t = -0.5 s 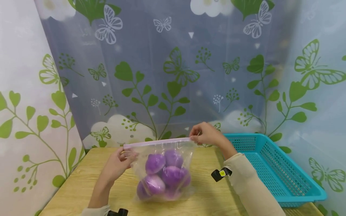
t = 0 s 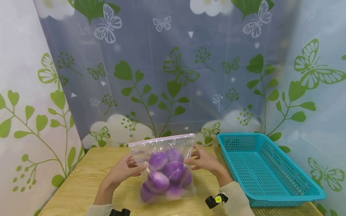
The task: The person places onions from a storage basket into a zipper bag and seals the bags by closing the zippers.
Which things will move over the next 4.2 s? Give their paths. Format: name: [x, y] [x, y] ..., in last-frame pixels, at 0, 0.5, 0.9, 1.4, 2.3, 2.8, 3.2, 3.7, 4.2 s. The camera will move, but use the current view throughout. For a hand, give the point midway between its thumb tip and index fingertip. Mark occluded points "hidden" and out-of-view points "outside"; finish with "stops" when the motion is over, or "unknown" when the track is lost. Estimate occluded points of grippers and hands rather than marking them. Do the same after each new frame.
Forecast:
left hand: [147, 155] [145, 153] [149, 159] [151, 155] [160, 160] [160, 163] [164, 161] [159, 160] [157, 159]
right hand: [187, 149] [183, 154] [185, 152] [187, 155] [175, 159] [172, 160] [176, 160] [178, 161] [174, 160]

